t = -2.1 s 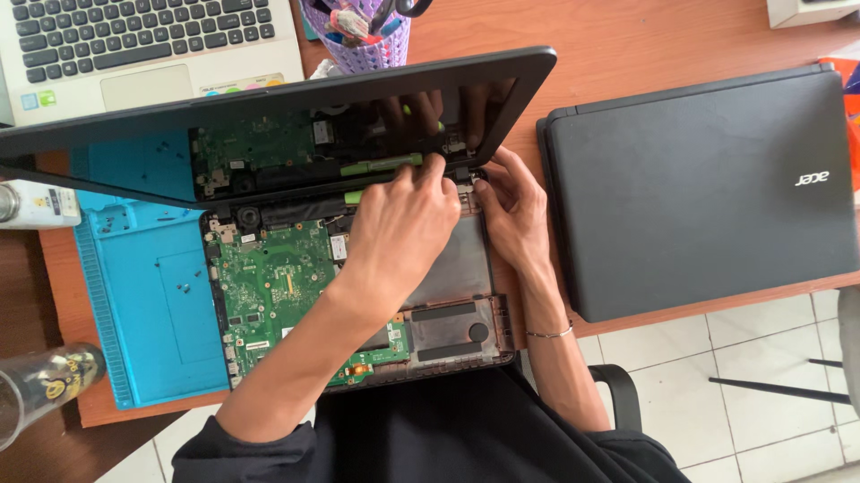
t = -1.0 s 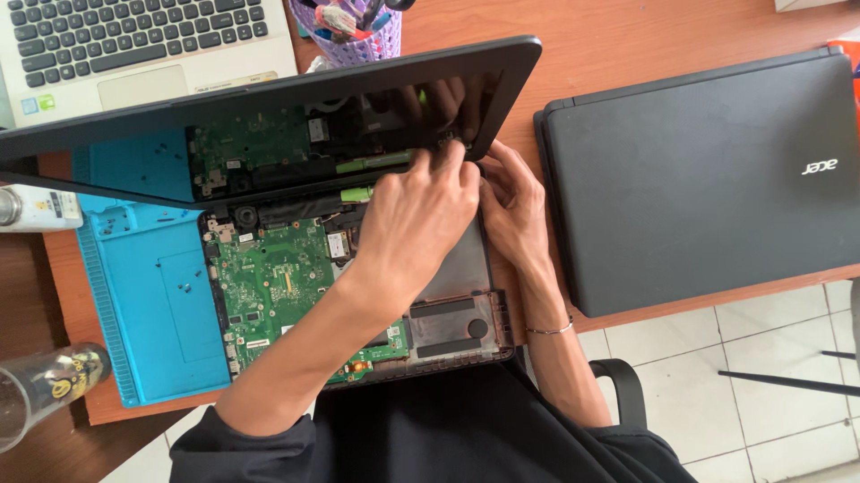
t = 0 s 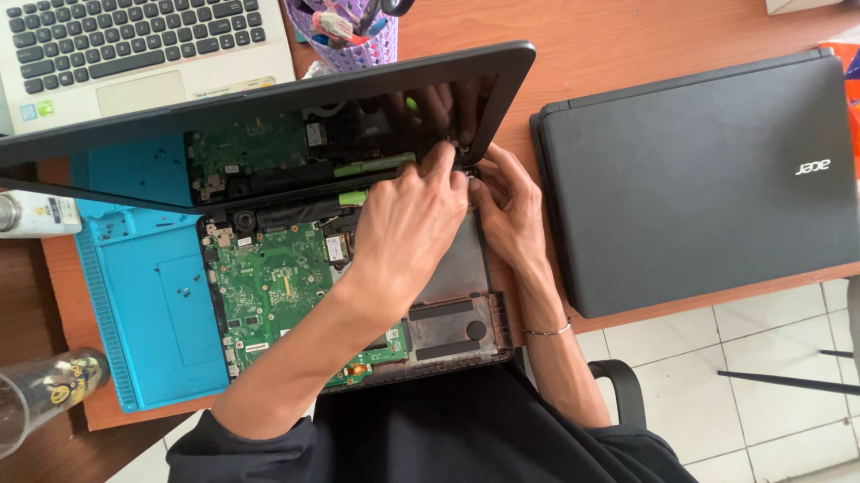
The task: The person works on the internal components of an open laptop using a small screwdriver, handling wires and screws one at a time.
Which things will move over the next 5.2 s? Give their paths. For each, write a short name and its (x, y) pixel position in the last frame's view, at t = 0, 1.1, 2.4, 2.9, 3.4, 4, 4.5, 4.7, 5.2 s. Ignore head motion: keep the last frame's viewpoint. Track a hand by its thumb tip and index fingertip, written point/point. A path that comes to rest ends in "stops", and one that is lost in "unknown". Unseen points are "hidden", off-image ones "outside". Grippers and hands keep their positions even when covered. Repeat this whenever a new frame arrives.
small green screwdriver: hidden (428, 202) (392, 207) (393, 209) (358, 228) (267, 273) (169, 366) (169, 363) (172, 356)
left hand: (436, 192)/(431, 183) (427, 201)/(409, 204) (388, 210)/(378, 209) (388, 212)/(378, 211) (358, 230)/(350, 230) (269, 279)/(269, 273) (184, 366)/(184, 362) (185, 363)/(186, 359) (187, 359)/(189, 353)
right hand: (474, 186)/(476, 141) (477, 187)/(481, 143) (463, 202)/(475, 195) (459, 200)/(469, 193) (460, 201)/(466, 193) (384, 255)/(389, 246) (235, 308)/(230, 299) (225, 295)/(222, 288) (243, 302)/(232, 295)

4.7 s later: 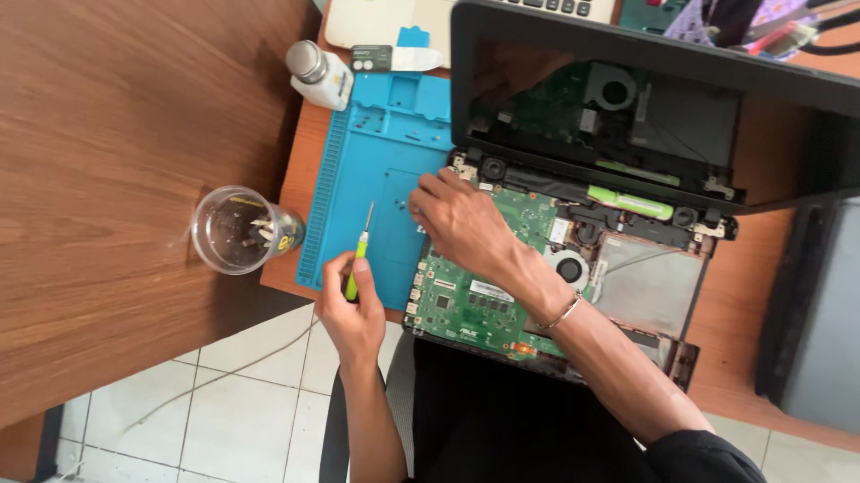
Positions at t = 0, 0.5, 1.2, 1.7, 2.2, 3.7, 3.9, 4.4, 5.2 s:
small green screwdriver: (359, 255) (362, 250) (374, 242) (357, 231) (382, 229) (400, 234) stops
thin black wire: (637, 260) (637, 260) (637, 260) (637, 260) (637, 260) hidden hidden (657, 250) (644, 250)
left hand: (360, 261)/(355, 258) (362, 258)/(358, 253) (364, 249)/(358, 247) (354, 236)/(343, 234) (385, 227)/(375, 222) (646, 251)/(652, 245) (637, 251)/(643, 244) (653, 262)/(658, 251) (631, 277)/(653, 259)
right hand: (420, 219)/(423, 212) (444, 234)/(440, 223) (738, 249)/(761, 246) (714, 232)/(754, 213) (704, 234)/(739, 210) (734, 206)/(714, 214) (735, 204)/(716, 210) (729, 205)/(712, 212) (727, 205)/(711, 209)

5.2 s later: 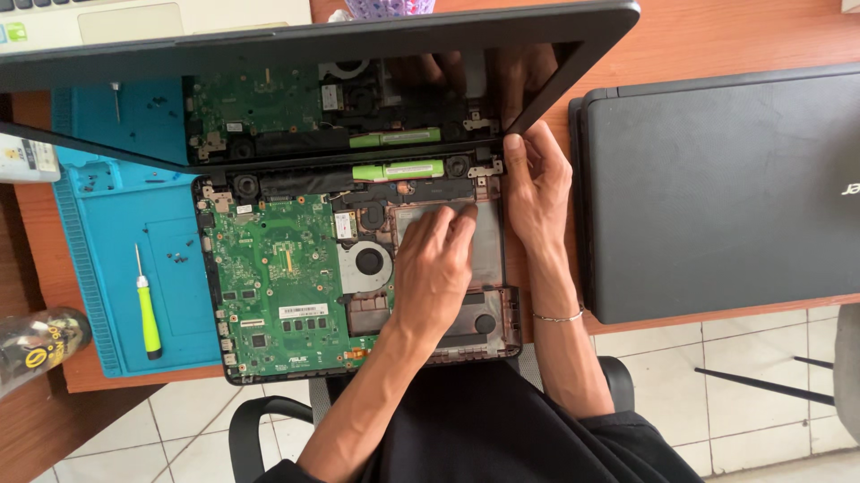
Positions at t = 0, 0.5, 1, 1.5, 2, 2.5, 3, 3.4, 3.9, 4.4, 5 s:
black screen lid of the disassembled laptop: (320, 94) (320, 94) (320, 94) (320, 94) (320, 94) (320, 94) (320, 99) (318, 98) (316, 110) (316, 122) (312, 100)
left hand: (461, 235)/(472, 211) (459, 233)/(469, 212) (455, 234)/(466, 212) (453, 233)/(458, 212) (449, 204)/(461, 184) (435, 209)/(446, 198) (424, 226)/(442, 206) (414, 233)/(441, 205) (438, 227)/(446, 200) (472, 213)/(478, 170) (479, 210)/(477, 172)
right hand: (511, 133)/(503, 141) (510, 134)/(503, 141) (481, 182)/(495, 137) (483, 190)/(498, 135) (476, 192)/(496, 131) (477, 194)/(497, 132) (479, 198)/(503, 134) (481, 196)/(499, 133) (490, 182)/(515, 108) (490, 178)/(511, 114) (503, 165)/(502, 123)

